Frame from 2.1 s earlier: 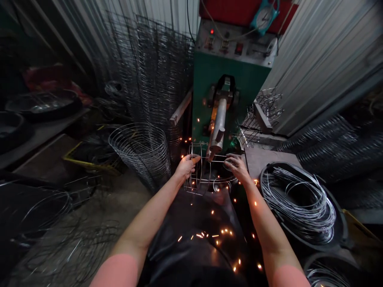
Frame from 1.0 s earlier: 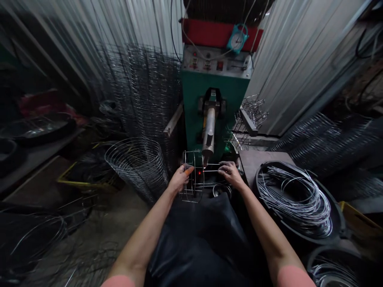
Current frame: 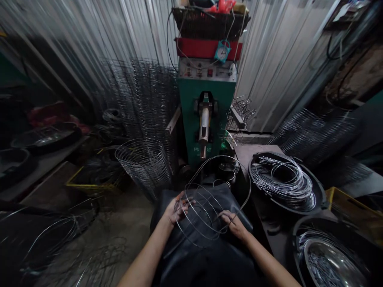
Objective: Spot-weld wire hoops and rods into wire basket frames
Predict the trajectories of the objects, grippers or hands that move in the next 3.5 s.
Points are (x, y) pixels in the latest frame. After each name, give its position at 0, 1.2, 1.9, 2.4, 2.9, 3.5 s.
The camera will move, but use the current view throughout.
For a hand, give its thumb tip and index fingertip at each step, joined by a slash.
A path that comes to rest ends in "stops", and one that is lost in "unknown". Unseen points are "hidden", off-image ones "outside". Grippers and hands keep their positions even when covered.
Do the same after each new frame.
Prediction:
round wire basket frame: (200, 215) (190, 193) (193, 184) (197, 177) (198, 172) (198, 171)
wire handle hoop: (221, 179) (212, 176) (210, 173) (210, 164) (211, 160) (210, 156)
left hand: (182, 192)/(192, 196) (191, 197)/(180, 182) (194, 184)/(186, 180) (197, 171)/(190, 170) (198, 164)/(190, 164) (199, 161)/(191, 162)
right hand: (223, 214)/(217, 218) (224, 168)/(224, 168) (216, 168)/(219, 168) (217, 156)/(220, 157) (217, 151)/(219, 153) (216, 149)/(219, 151)

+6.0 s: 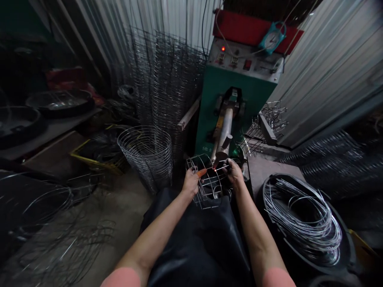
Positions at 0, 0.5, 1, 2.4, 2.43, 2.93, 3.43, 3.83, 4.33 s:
round wire basket frame: (205, 182) (206, 189) (203, 185) (200, 271) (198, 269) (186, 263) (189, 259) (192, 268) (190, 270)
wire handle hoop: (220, 167) (221, 173) (220, 174) (217, 183) (215, 181) (200, 187) (204, 180) (202, 184) (200, 184)
left hand: (207, 169)/(196, 168) (209, 175)/(198, 173) (205, 179)/(195, 175) (194, 168)/(196, 156) (196, 167)/(199, 155) (192, 175)/(194, 169) (198, 170)/(202, 163) (196, 176)/(199, 172) (194, 178)/(199, 172)

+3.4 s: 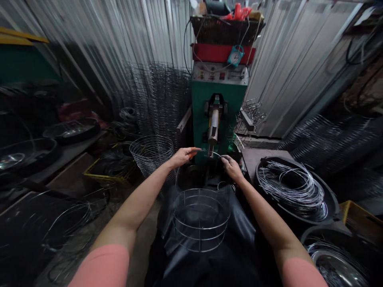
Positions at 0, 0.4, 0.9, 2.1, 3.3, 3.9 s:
round wire basket frame: (201, 220) (205, 232) (203, 233) (214, 224) (211, 223) (208, 219)
left hand: (197, 155)/(200, 151) (197, 163)/(199, 161) (196, 164)/(199, 161) (201, 158)/(205, 156) stops
right hand: (222, 159)/(219, 159) (217, 165)/(216, 168) (214, 166)/(212, 164) (219, 160)/(215, 159) (219, 161)/(216, 161) (219, 161)/(220, 165)

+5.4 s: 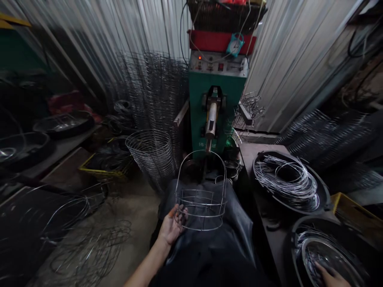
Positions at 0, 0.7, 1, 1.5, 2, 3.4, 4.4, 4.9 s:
round wire basket frame: (202, 210) (197, 191) (194, 184) (193, 180) (193, 177) (189, 172) (190, 180) (190, 180)
wire handle hoop: (202, 163) (212, 165) (211, 163) (210, 160) (207, 156) (201, 156) (204, 160) (208, 163)
short wire rod: hidden (236, 175) (219, 163) (213, 160) (211, 155) hidden hidden hidden
left hand: (180, 208)/(183, 207) (197, 195)/(191, 188) (197, 190)/(192, 186) (190, 182)/(191, 181) (191, 178)/(191, 176) (193, 172)/(191, 169) (178, 206)/(193, 208) unknown

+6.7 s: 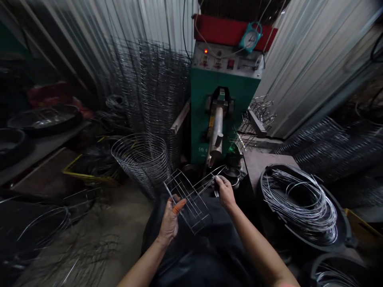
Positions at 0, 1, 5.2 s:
left hand: (183, 201)/(178, 197) (186, 195)/(180, 194) (141, 177)/(141, 180)
right hand: (215, 176)/(214, 181) (215, 170)/(214, 173) (235, 201)/(223, 194)

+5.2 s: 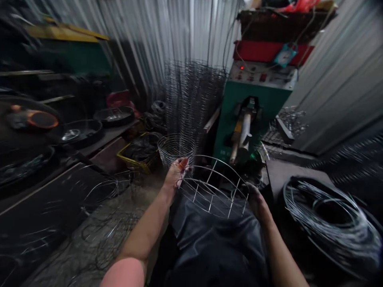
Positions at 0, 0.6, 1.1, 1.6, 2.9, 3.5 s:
round wire basket frame: (214, 187) (227, 193) (233, 202) (236, 201) (217, 180) (219, 176)
wire handle hoop: hidden hidden (331, 213) (332, 212) (255, 178) (239, 178)
left hand: (187, 158)/(185, 161) (227, 191)/(220, 183) (234, 198)/(227, 187) (237, 197)/(230, 186) (221, 173)/(218, 167) (222, 169)/(220, 165)
right hand: (257, 194)/(244, 189) (240, 204)/(231, 202) (362, 224)/(371, 227) (364, 222)/(361, 225) (272, 185)/(269, 184) (253, 177)/(254, 178)

